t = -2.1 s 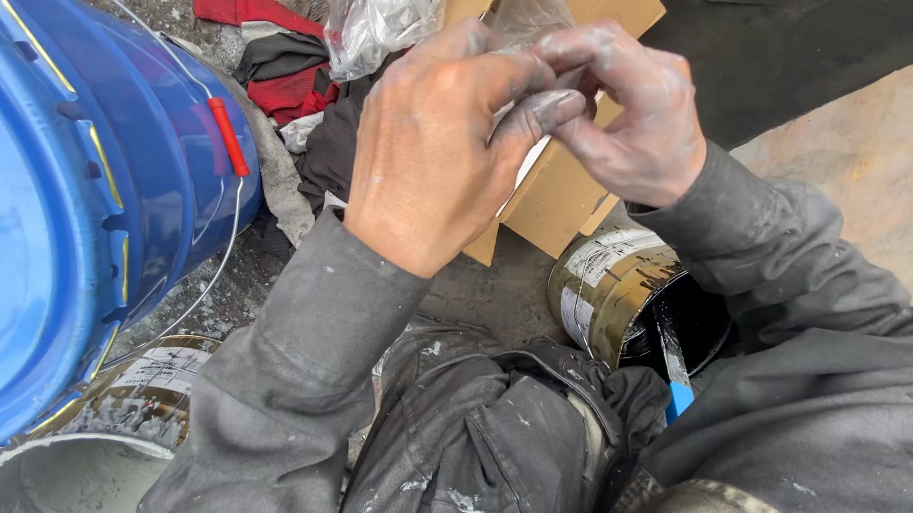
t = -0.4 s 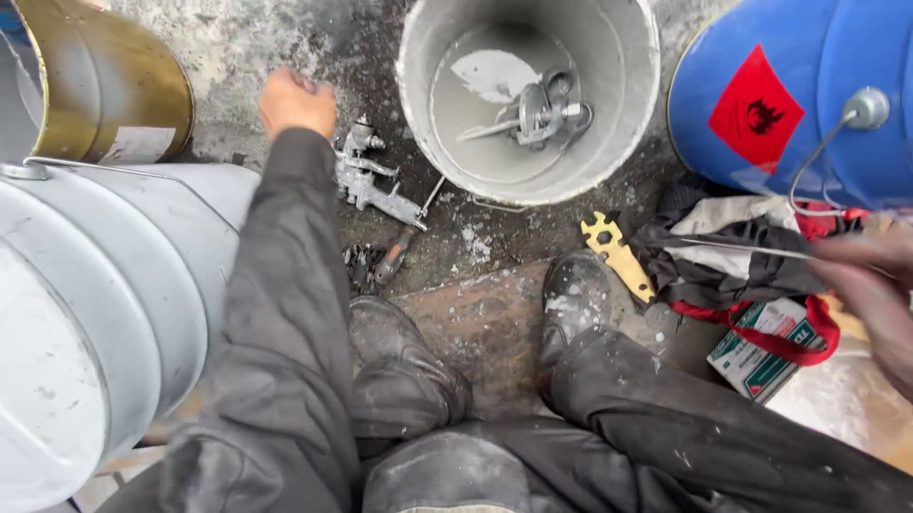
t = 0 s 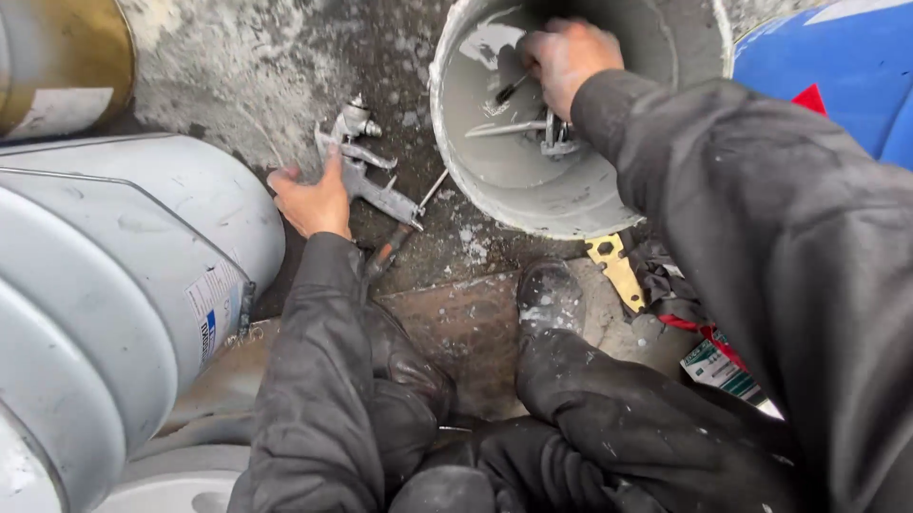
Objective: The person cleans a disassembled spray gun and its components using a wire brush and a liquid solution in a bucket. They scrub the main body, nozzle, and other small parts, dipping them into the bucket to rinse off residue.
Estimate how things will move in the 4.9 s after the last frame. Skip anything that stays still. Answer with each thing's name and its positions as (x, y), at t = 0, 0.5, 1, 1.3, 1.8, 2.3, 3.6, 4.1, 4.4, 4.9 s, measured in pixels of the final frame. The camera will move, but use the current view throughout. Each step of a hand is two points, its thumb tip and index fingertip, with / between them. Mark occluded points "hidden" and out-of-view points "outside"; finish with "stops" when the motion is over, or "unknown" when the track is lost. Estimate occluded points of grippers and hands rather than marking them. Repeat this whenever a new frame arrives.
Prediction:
silver spray gun body: (359, 168) (376, 171) (410, 197) (412, 194) (526, 139) (541, 138) (533, 145) (497, 152) (498, 183) (517, 178)
thin wire brush: (516, 86) (505, 46) (538, 107) (597, 77) (620, 68) (596, 72) (582, 78) (601, 76) (580, 96) (554, 96)
left hand: (335, 153)/(301, 174) (380, 169)/(361, 190) (395, 179)/(389, 175) (369, 151)/(385, 133) (471, 77)/(484, 79) (504, 65)/(503, 87) (489, 74)/(489, 100) (443, 83)/(458, 105) (447, 101)/(474, 130) (473, 104)/(483, 130)
right hand: (537, 62)/(530, 54) (542, 27)/(547, 35) (569, 86)/(564, 87) (649, 63)/(650, 60) (698, 82)/(701, 72) (642, 75)/(627, 96) (615, 72)/(606, 92) (662, 81)/(654, 94) (650, 99)/(642, 113) (590, 91)/(580, 105)

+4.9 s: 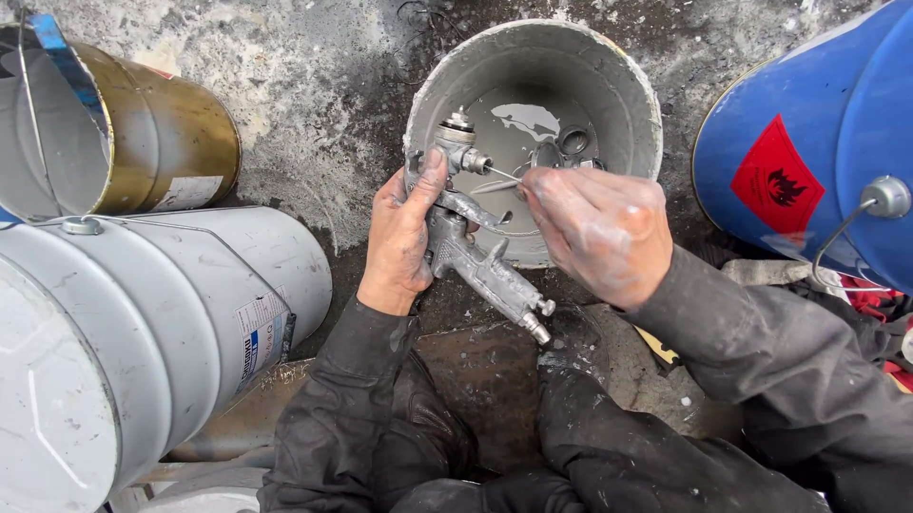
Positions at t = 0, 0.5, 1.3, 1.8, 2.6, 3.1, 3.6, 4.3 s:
silver spray gun body: (459, 235) (438, 231) (440, 251) (457, 237) (457, 234) (426, 216) (422, 241) (429, 251)
thin wire brush: (504, 174) (542, 160) (494, 176) (513, 188) (513, 186) (536, 161) (550, 138) (523, 160)
left hand: (433, 152)/(440, 177) (395, 150)/(425, 160) (405, 162)/(439, 169) (432, 175)/(436, 181) (442, 167)/(435, 190) (391, 154)/(397, 176) (391, 167)/(420, 171) (390, 172)/(422, 178)
right hand: (536, 180)/(526, 188) (599, 178)/(599, 175) (559, 195)/(547, 185) (547, 193)/(545, 213) (547, 189)/(542, 203) (584, 183)/(570, 215) (589, 178)/(581, 171) (575, 151)/(572, 148)

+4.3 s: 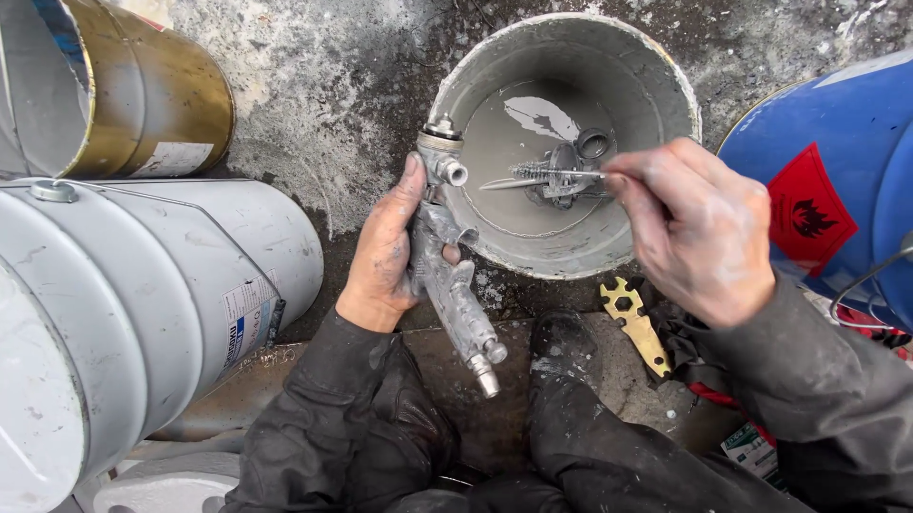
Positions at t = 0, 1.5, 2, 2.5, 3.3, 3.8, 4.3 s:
silver spray gun body: (444, 256) (479, 239) (480, 241) (476, 242) (490, 248) (492, 257) (485, 247)
thin wire brush: (561, 172) (562, 210) (540, 197) (560, 209) (544, 205) (551, 221) (548, 208)
left hand: (411, 167)/(443, 176) (457, 163)/(468, 172) (484, 182)/(477, 188) (460, 170)/(469, 181) (483, 178)/(472, 195) (495, 182)/(481, 204) (471, 172)/(468, 189)
right hand: (619, 170)/(617, 167) (609, 242)/(603, 238) (575, 224)/(564, 225) (608, 239)/(604, 238) (570, 219)/(565, 224) (566, 232)/(569, 233) (583, 215)/(574, 233)

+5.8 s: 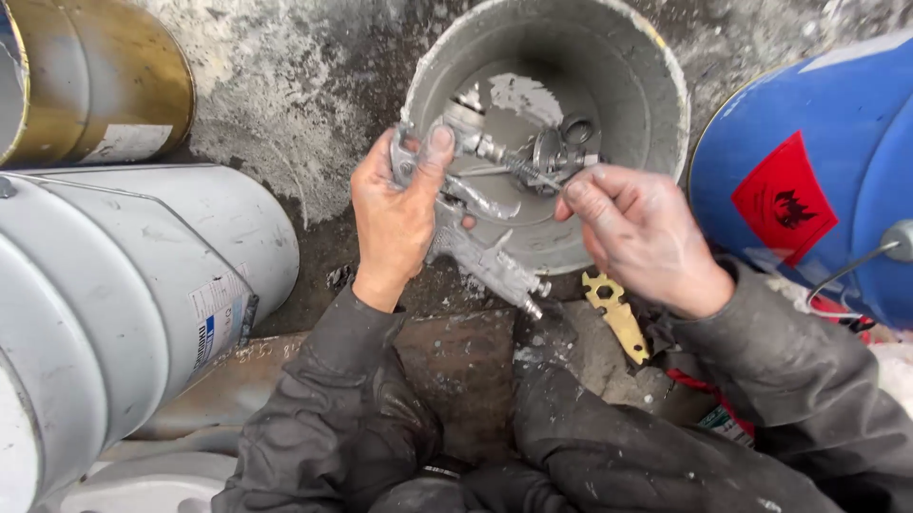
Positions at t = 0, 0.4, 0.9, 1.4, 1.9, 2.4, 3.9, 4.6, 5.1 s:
silver spray gun body: (459, 217) (471, 226) (414, 244) (422, 248) (430, 257) (410, 250) (420, 216) (440, 205) (429, 211)
thin wire brush: (538, 177) (516, 183) (561, 154) (500, 191) (501, 186) (520, 180) (493, 150) (503, 167) (489, 163)
left hand: (455, 151)/(447, 177) (455, 150)/(449, 168) (383, 137)/(420, 154) (382, 148)/(423, 163) (396, 152)/(435, 169) (384, 156)/(425, 167) (381, 115)/(404, 131) (440, 147)/(412, 157) (423, 142)/(411, 159)
right hand: (566, 194)/(552, 231) (554, 195)/(549, 198) (603, 189)/(585, 185) (562, 209)/(555, 201) (563, 200)/(549, 196) (581, 193)/(571, 187) (560, 171)/(548, 163) (530, 175)/(524, 211) (520, 179)/(514, 190)

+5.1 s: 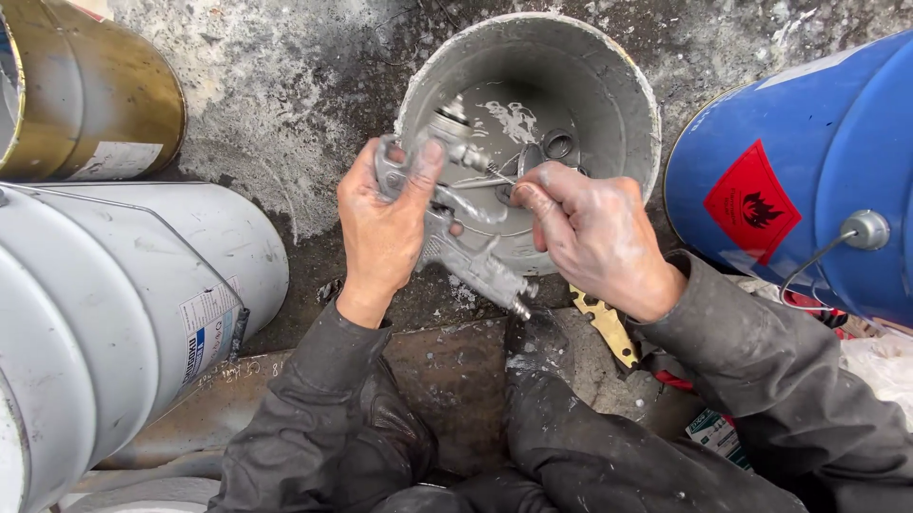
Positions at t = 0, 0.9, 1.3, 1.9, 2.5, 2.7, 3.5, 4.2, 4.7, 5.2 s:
silver spray gun body: (445, 221) (438, 228) (470, 232) (473, 234) (421, 247) (412, 249) (426, 254) (447, 243) (444, 215) (442, 209)
thin wire brush: (499, 174) (518, 176) (526, 192) (533, 194) (564, 172) (548, 187) (527, 190) (489, 185) (520, 204) (518, 190)
left hand: (440, 156)/(426, 173) (413, 141)/(427, 153) (469, 168)/(444, 179) (471, 170)/(452, 182) (388, 148)/(426, 154) (374, 150)/(419, 166) (386, 159)/(421, 160) (408, 163)/(432, 173) (442, 171)/(413, 178) (435, 156)/(415, 180)
right hand: (530, 189)/(524, 199) (567, 186)/(568, 190) (545, 198)/(543, 224) (555, 199)/(564, 205) (617, 191)/(600, 179) (608, 204)/(607, 178) (588, 227)/(585, 215) (521, 201)/(518, 196) (550, 192)/(551, 244) (558, 177)/(556, 224)

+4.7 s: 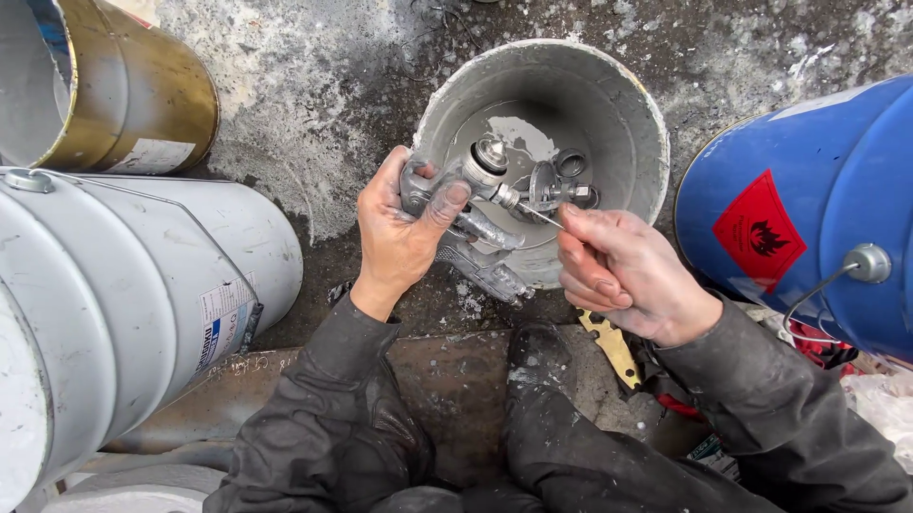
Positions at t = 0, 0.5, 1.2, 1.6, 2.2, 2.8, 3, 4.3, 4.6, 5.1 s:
silver spray gun body: (466, 221) (465, 214) (457, 211) (457, 209) (461, 208) (405, 226) (401, 232) (471, 224) (477, 236) (470, 250)
thin wire brush: (539, 215) (538, 202) (527, 198) (529, 192) (543, 199) (569, 191) (555, 191) (545, 201) (545, 212) (530, 217)
left hand: (468, 179)/(439, 184) (464, 164)/(442, 185) (453, 155)/(436, 176) (447, 153)/(433, 173) (430, 149)/(422, 156) (360, 143)/(397, 149) (360, 146)/(400, 154) (464, 171)/(447, 182) (469, 177)/(456, 187) (456, 176)/(451, 197)
right hand: (569, 205)/(567, 255) (577, 193)/(572, 236) (556, 202)/(563, 235) (560, 191)/(568, 226) (595, 209)/(593, 252) (621, 224)/(595, 239) (607, 223)/(582, 231) (582, 222)/(556, 234) (573, 229)/(565, 227) (554, 235)/(544, 236)

